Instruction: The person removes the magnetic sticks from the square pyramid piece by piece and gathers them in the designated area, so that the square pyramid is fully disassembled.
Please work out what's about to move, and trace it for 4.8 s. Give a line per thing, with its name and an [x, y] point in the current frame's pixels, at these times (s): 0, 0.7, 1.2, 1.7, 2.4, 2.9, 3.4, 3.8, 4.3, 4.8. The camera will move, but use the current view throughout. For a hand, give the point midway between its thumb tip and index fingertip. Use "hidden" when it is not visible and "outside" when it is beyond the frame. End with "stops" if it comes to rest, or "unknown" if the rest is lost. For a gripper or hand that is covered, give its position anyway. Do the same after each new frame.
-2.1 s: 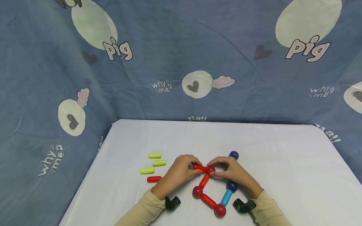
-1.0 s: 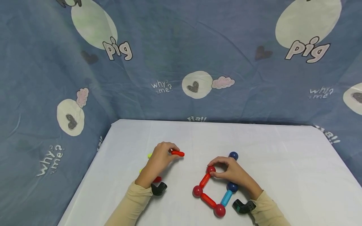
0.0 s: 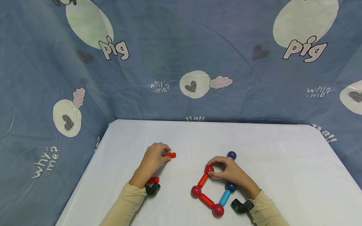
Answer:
red magnetic ball: [209, 170] [209, 171] [208, 170] [209, 170] [209, 171] [211, 168] [241, 148] [243, 152] stops
red magnetic stick: [203, 180] [201, 180] [198, 173] [198, 172] [198, 172] [198, 173] [199, 172] [199, 172] [198, 170] [194, 167]
red magnetic ball: [196, 191] [193, 191] hidden hidden hidden hidden hidden hidden [190, 172] [201, 173]
red magnetic stick: [206, 201] [202, 199] [187, 188] [187, 187] [186, 186] [187, 187] [187, 187] [187, 187] [188, 187] [196, 185]
red magnetic ball: [218, 210] [212, 210] [189, 202] [188, 200] [186, 199] [186, 200] [188, 200] [188, 200] [188, 200] [190, 197]
light blue magnetic stick: [225, 198] [221, 199] [202, 200] [201, 199] [199, 198] [200, 200] [201, 200] [201, 200] [201, 200] [202, 204]
dark blue magnetic ball: [230, 186] [228, 188] [215, 197] [214, 197] [212, 198] [213, 200] [214, 199] [214, 199] [214, 200] [215, 211]
left hand: [166, 155] [192, 181] [190, 171] [190, 173] [190, 172] [191, 173] [191, 173] [191, 174] [191, 171] [192, 169]
right hand: [202, 170] [201, 170] [201, 171] [202, 170] [201, 171] [205, 167] [234, 148] [237, 151] [237, 144] [206, 167]

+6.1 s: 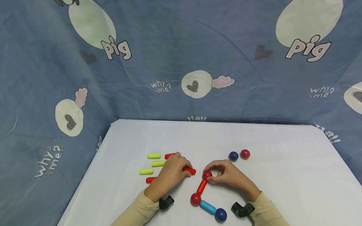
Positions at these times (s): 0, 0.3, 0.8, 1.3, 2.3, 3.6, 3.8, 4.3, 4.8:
red magnetic stick: [189, 170] [181, 162] stops
red magnetic ball: [207, 175] [207, 175] [207, 175] [207, 175] [208, 177] [249, 149] [260, 150] [258, 155] [258, 155]
red magnetic stick: [202, 186] [202, 186] [202, 186] [202, 186] [196, 180] [197, 179] [198, 179] [198, 179] [197, 172]
red magnetic ball: [196, 199] [196, 199] [196, 199] [196, 199] hidden hidden hidden hidden [197, 175]
light blue magnetic stick: [208, 207] [208, 207] [208, 207] [208, 207] [187, 197] [189, 196] [189, 196] [190, 196] [202, 187]
dark blue magnetic ball: [221, 215] [221, 215] [221, 215] [221, 215] [190, 212] [191, 209] [191, 209] [191, 209] [208, 201]
left hand: [186, 170] [178, 163] [178, 163] [188, 167] [195, 181] [195, 180] [195, 181] [196, 180] [196, 173]
right hand: [201, 174] [201, 174] [201, 174] [201, 174] [201, 177] [242, 148] [252, 148] [250, 152] [250, 145]

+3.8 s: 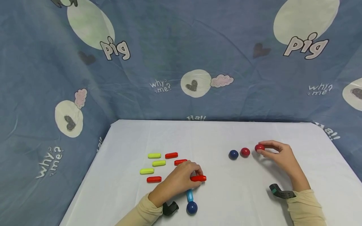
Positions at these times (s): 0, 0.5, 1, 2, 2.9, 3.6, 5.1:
red magnetic stick: [199, 178] [198, 178] [198, 171] [196, 177] [194, 179] [187, 171] [184, 169]
red magnetic ball: hidden hidden [197, 174] [207, 174] [204, 176] [207, 173] [208, 174]
light blue magnetic stick: [190, 195] [190, 195] [203, 186] [209, 188] [206, 190] [207, 186] [202, 183]
dark blue magnetic ball: [192, 208] [192, 207] [208, 199] [211, 202] [208, 204] [208, 201] [194, 197]
left hand: [196, 180] [196, 178] [196, 172] [194, 177] [190, 180] [183, 171] [195, 186]
right hand: [252, 147] [250, 150] [250, 143] [201, 172] stops

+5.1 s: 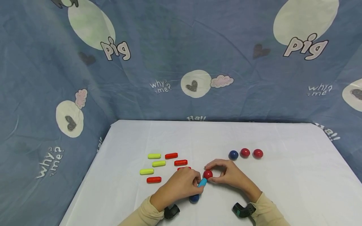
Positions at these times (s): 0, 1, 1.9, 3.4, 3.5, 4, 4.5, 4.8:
red magnetic ball: [208, 175] [209, 173] [253, 164] [255, 173] stops
light blue magnetic stick: [202, 183] [202, 188] [202, 181] [197, 186] [197, 185] [197, 185] [179, 177] [178, 179]
dark blue magnetic ball: [194, 198] [192, 201] [194, 195] [208, 184] [208, 183] stops
left hand: [195, 186] [195, 192] [195, 183] [194, 186] [194, 186] [193, 186] [178, 179] [176, 178]
right hand: [202, 174] [203, 172] [246, 162] [206, 181] [202, 182] stops

